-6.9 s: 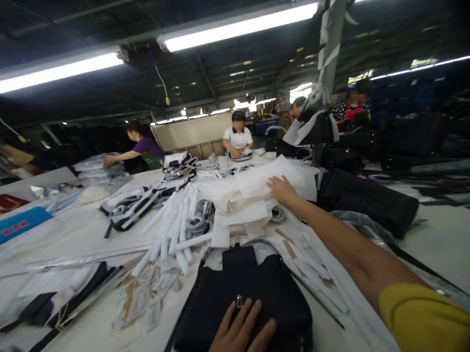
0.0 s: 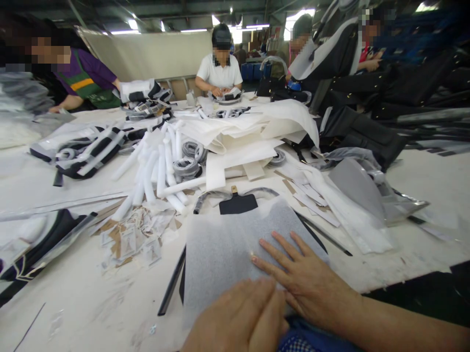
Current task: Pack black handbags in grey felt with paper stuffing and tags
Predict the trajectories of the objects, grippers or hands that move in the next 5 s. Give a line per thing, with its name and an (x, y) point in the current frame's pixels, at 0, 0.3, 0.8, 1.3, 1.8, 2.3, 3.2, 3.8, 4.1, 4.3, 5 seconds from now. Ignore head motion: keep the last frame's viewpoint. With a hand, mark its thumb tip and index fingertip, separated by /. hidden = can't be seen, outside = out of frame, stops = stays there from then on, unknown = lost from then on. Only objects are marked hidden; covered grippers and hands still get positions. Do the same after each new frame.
black handbag with gold clasp: (246, 256) (246, 256) (246, 256) (246, 256) (246, 256) (246, 256) (246, 256) (248, 252) (244, 238) stops
translucent white foam sheet: (246, 259) (249, 253) (244, 251) (245, 252) (246, 253) (245, 253) (247, 251) (249, 252) (243, 238) (244, 238) (246, 243)
left hand: (260, 321)/(282, 298) (239, 280)/(245, 252) (234, 277)/(248, 257) (222, 281)/(248, 260) (225, 279)/(248, 259) (222, 282)/(247, 260) (230, 276)/(250, 253) (232, 278)/(240, 256) (216, 241)/(223, 227) (232, 232)/(226, 220) (229, 220)/(231, 218)
right hand: (285, 284)/(252, 258) (281, 285)/(255, 257) (264, 256)/(252, 249) (267, 258)/(253, 256) (270, 259)/(255, 262) (268, 260)/(253, 258) (266, 259)/(249, 244) (271, 272)/(252, 242) (266, 232)/(253, 221) (261, 223)/(254, 214) (258, 215)/(250, 209)

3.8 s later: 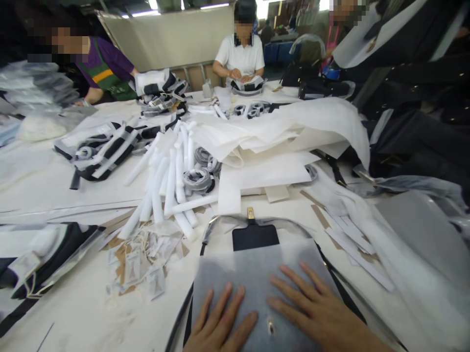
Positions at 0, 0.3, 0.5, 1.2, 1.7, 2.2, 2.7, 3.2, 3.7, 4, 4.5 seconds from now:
black handbag with gold clasp: (263, 298) (259, 282) (259, 286) (261, 286) (262, 295) (271, 301) (270, 299) (268, 314) (269, 318) (269, 316) (269, 313)
translucent white foam sheet: (264, 301) (260, 289) (261, 295) (263, 301) (266, 307) (275, 306) (274, 301) (267, 310) stops
left hand: (242, 340)/(254, 314) (226, 291)/(235, 271) (246, 289)/(240, 263) (243, 267)/(245, 257) (250, 281)/(256, 272) (271, 349)/(275, 293) outside/(276, 299) outside/(275, 306) outside/(261, 329) outside outside
right hand: outside/(271, 303) (290, 292)/(274, 269) (285, 280)/(275, 261) (280, 260)/(270, 248) (285, 285)/(270, 270) (263, 236)/(258, 224) (253, 225)/(251, 218) (281, 342)/(268, 332) (292, 351)/(272, 342) (292, 342)/(273, 337) outside/(265, 314)

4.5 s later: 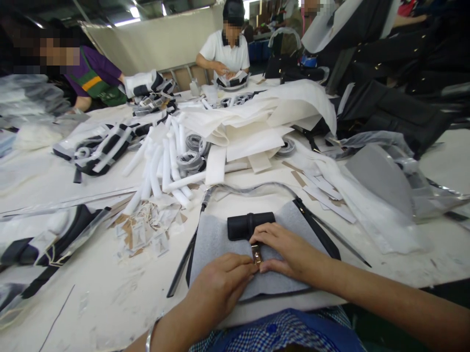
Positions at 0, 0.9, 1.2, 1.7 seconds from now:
left hand: (251, 277)/(265, 268) (254, 265)/(262, 255) (256, 267)/(263, 261) (253, 266)/(261, 263)

